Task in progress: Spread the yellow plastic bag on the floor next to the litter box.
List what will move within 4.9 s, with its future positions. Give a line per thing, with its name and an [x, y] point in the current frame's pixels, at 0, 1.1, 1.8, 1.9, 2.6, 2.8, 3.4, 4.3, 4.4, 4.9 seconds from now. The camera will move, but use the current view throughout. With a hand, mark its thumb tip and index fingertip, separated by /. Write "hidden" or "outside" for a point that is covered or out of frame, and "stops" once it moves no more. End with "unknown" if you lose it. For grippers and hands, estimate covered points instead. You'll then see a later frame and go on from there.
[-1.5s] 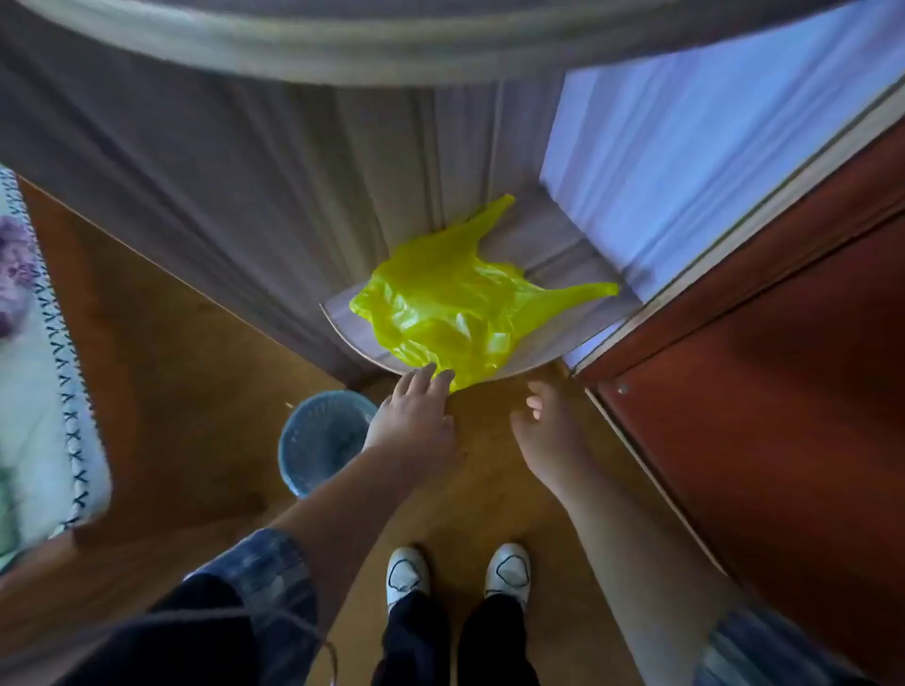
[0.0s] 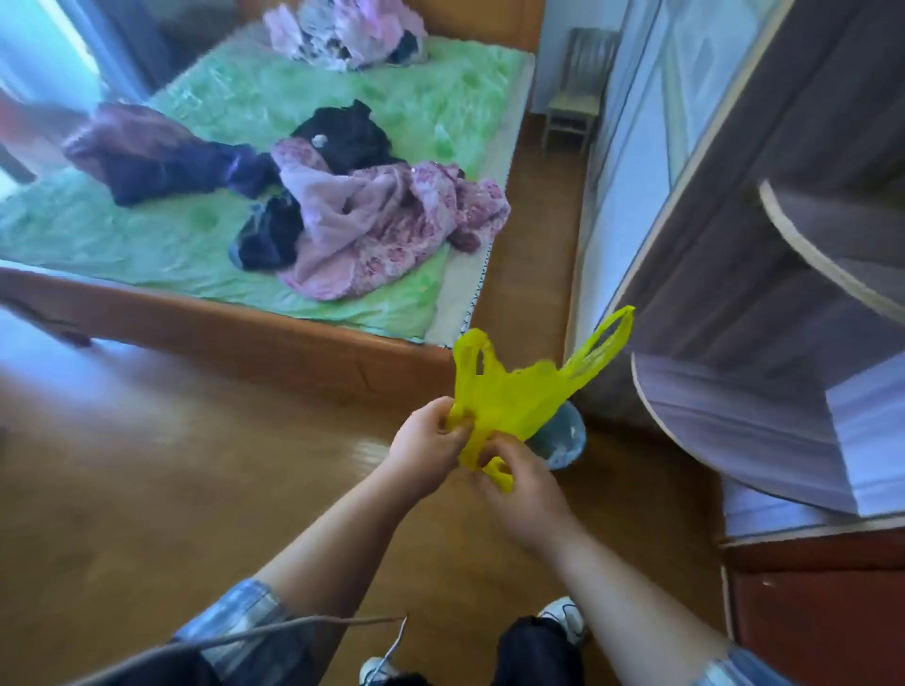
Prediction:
yellow plastic bag: [512, 400] outside outside outside outside outside outside outside outside outside
left hand: [470, 423]/[472, 422] outside outside outside outside outside outside outside outside outside
right hand: [470, 476]/[476, 468] outside outside outside outside outside outside outside outside outside

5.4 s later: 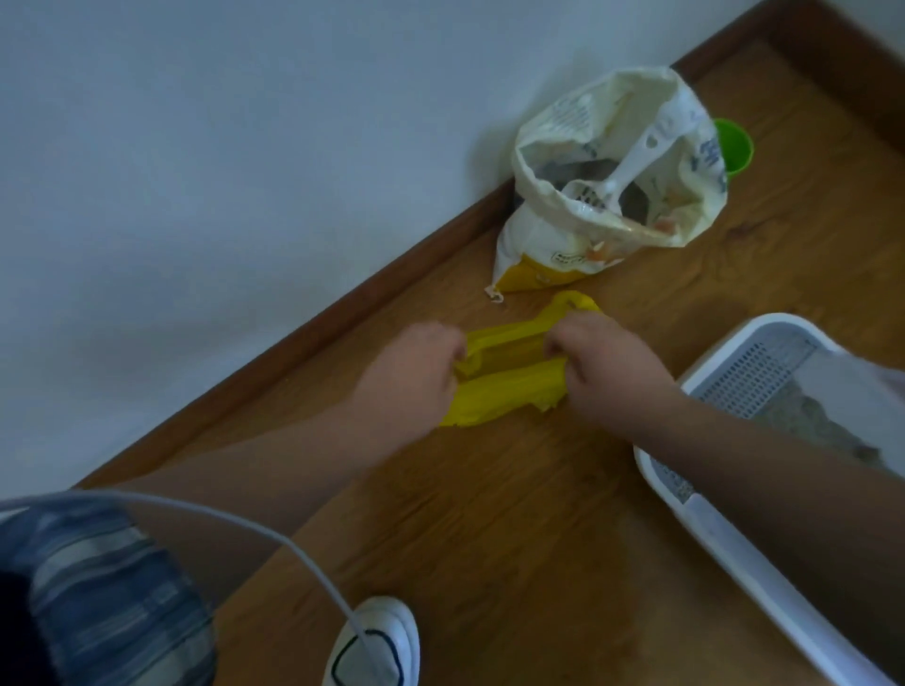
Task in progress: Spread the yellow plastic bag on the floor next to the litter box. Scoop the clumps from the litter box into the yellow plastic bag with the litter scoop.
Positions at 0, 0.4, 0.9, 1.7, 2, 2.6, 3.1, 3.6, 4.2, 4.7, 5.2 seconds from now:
yellow plastic bag: [509, 368] [512, 397] [496, 398] [495, 409] [496, 406] [496, 400] [510, 408] [521, 405] stops
white slotted litter scoop: [605, 190] [605, 190] [605, 190] [605, 190] [605, 190] [605, 190] [605, 190] [605, 190] [609, 185] [655, 203] [680, 172]
left hand: [442, 372]/[460, 352] [479, 392]/[470, 390] [446, 443]/[464, 361] [453, 452]/[470, 364] [450, 439]/[470, 369] [456, 432]/[483, 387] [488, 378]/[504, 355] [567, 217]/[581, 173] [547, 249]/[565, 186] [593, 274]/[619, 205] [588, 296]/[607, 232]
right hand: [575, 361]/[549, 349] [547, 389]/[536, 370] [536, 433]/[531, 348] [538, 438]/[526, 351] [541, 426]/[526, 353] [534, 423]/[517, 366] [570, 361]/[547, 319] [697, 162]/[684, 96] [684, 170]/[672, 147] [746, 277]/[761, 265] [725, 256]/[738, 258]

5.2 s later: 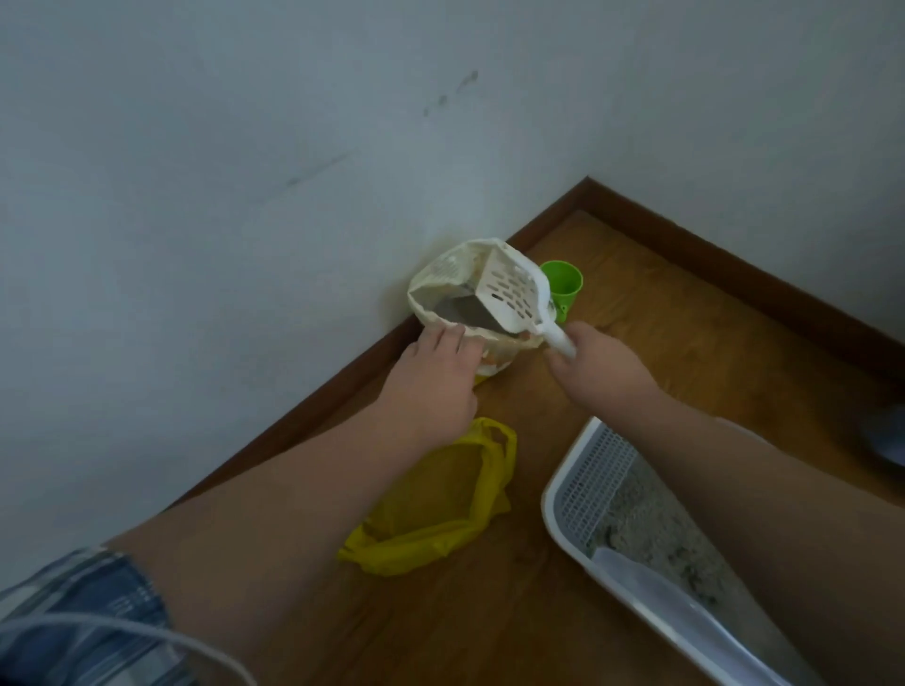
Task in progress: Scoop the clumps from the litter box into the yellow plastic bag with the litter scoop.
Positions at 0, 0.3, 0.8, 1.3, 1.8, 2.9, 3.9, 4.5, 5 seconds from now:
white slotted litter scoop: [520, 297] [619, 352] [724, 562] [685, 587] [635, 554] [667, 548] [663, 535] [655, 488] [478, 463]
left hand: [464, 387]/[471, 341] [545, 426]/[569, 373] [616, 534]/[631, 491] [586, 561]/[616, 487] [579, 558]/[617, 485] [592, 556]/[619, 485] [589, 556]/[617, 484] [570, 517]/[592, 466] [388, 478]/[402, 429]
right hand: [548, 348]/[561, 348] [670, 416]/[668, 426] [814, 612]/[821, 628] [747, 602]/[774, 633] [677, 569]/[691, 599] [737, 604]/[752, 638] [731, 588]/[746, 625] [718, 540]/[736, 584] [519, 489]/[522, 485]

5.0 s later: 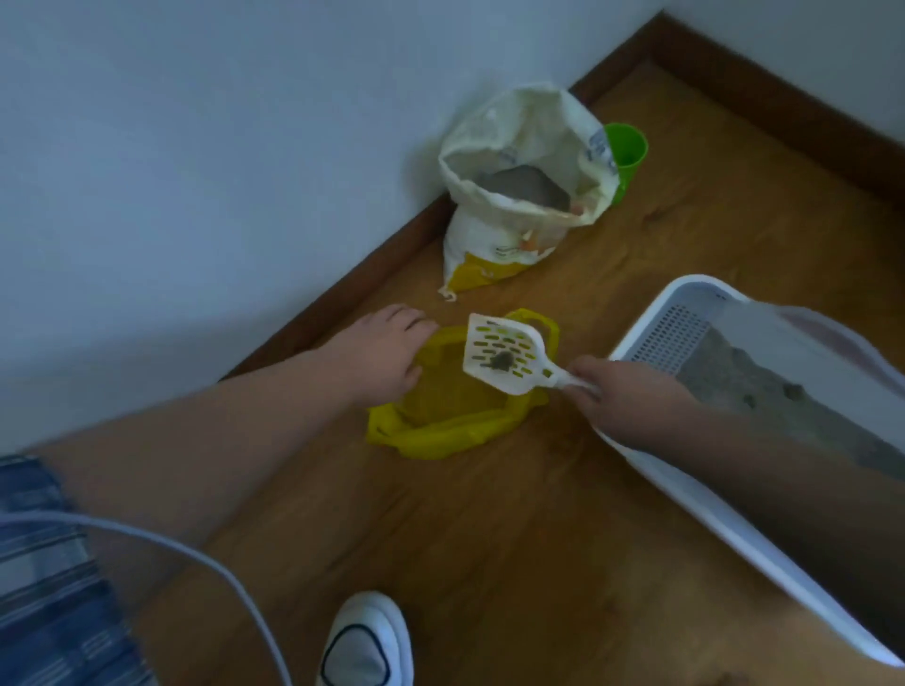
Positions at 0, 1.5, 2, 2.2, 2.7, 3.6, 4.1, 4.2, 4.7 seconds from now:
white slotted litter scoop: [515, 356] [861, 520] [813, 511] [773, 490] [716, 455] [764, 430] [762, 398] [727, 391] [512, 403]
left hand: [422, 367]/[435, 318] [668, 412]/[691, 364] [664, 407]/[682, 359] [666, 407]/[687, 356] [672, 406]/[690, 354] [671, 406]/[689, 354] [642, 383]/[667, 335] [618, 359]/[641, 313] [457, 325]/[468, 271]
right hand: [564, 379]/[565, 376] outside [867, 529]/[903, 569] [817, 519]/[837, 553] [751, 492]/[754, 518] [815, 486]/[824, 522] [822, 461]/[826, 502] [794, 450]/[800, 491] [573, 421]/[571, 435]

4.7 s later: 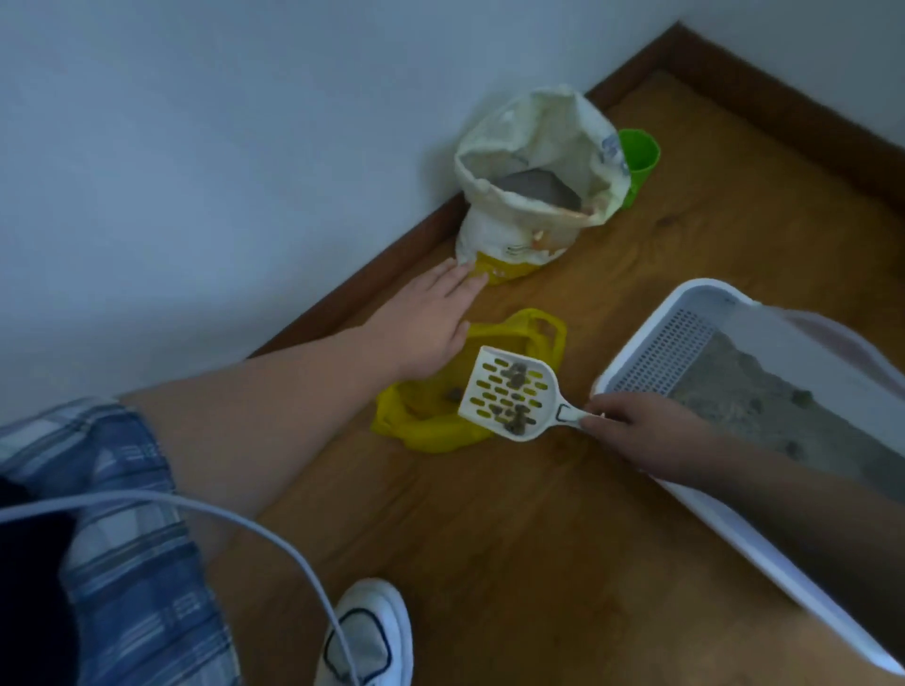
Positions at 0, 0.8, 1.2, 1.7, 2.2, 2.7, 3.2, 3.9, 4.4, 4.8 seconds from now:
white slotted litter scoop: [519, 396] [509, 344] [606, 333] [825, 419] [896, 466] [826, 436] [804, 421] [747, 383] [777, 402] [775, 405]
left hand: [468, 318]/[480, 266] [451, 338]/[466, 287] [539, 354]/[559, 307] [684, 390]/[704, 344] [696, 370]/[712, 325] [692, 372]/[712, 325] stops
right hand: [578, 414]/[576, 429] [567, 367]/[563, 357] [657, 368]/[661, 391] [882, 481]/[886, 515] outside [880, 464]/[876, 494] [864, 452]/[857, 476] [787, 414]/[771, 427] [829, 461]/[822, 487] [829, 461]/[824, 486]

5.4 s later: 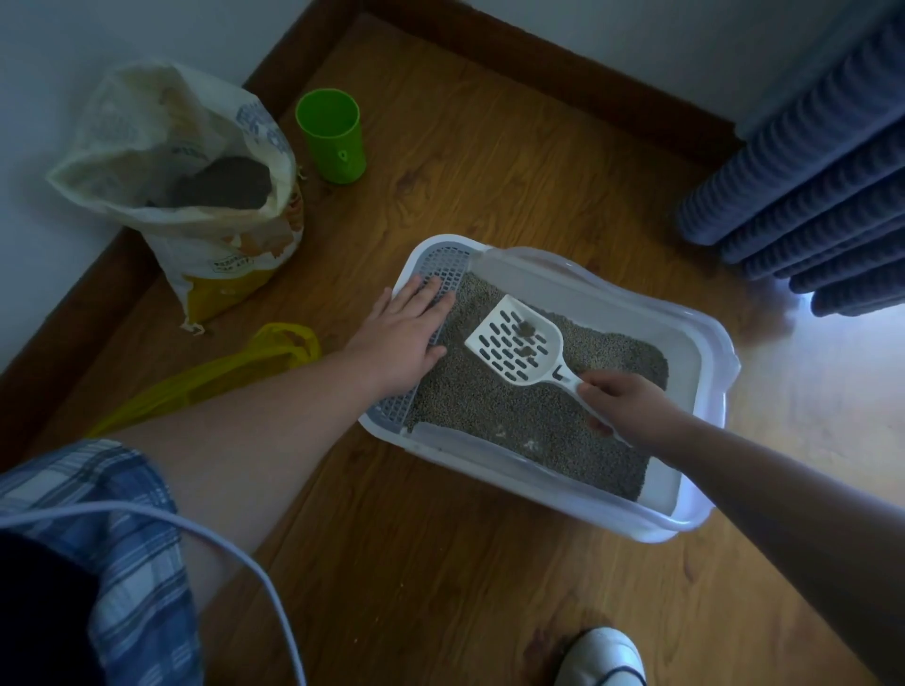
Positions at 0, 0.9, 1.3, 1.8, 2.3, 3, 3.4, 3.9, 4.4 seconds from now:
white slotted litter scoop: [525, 347] [236, 380] [237, 361] [487, 322] [652, 396] [618, 380] [581, 356] [532, 331] [503, 322]
left hand: [443, 342]/[448, 283] [106, 427]/[116, 367] [124, 420]/[136, 361] [367, 362]/[381, 311] [446, 358]/[451, 304] [441, 362]/[450, 301] [437, 353]/[449, 302] [429, 350]/[448, 301] [427, 349]/[448, 299]
right hand: [580, 384]/[576, 406] [302, 390]/[311, 381] [310, 378]/[310, 378] [536, 351]/[565, 382] [690, 396]/[744, 429] [650, 381]/[686, 394] [611, 362]/[646, 396] [558, 339]/[581, 364] [524, 333]/[537, 355]

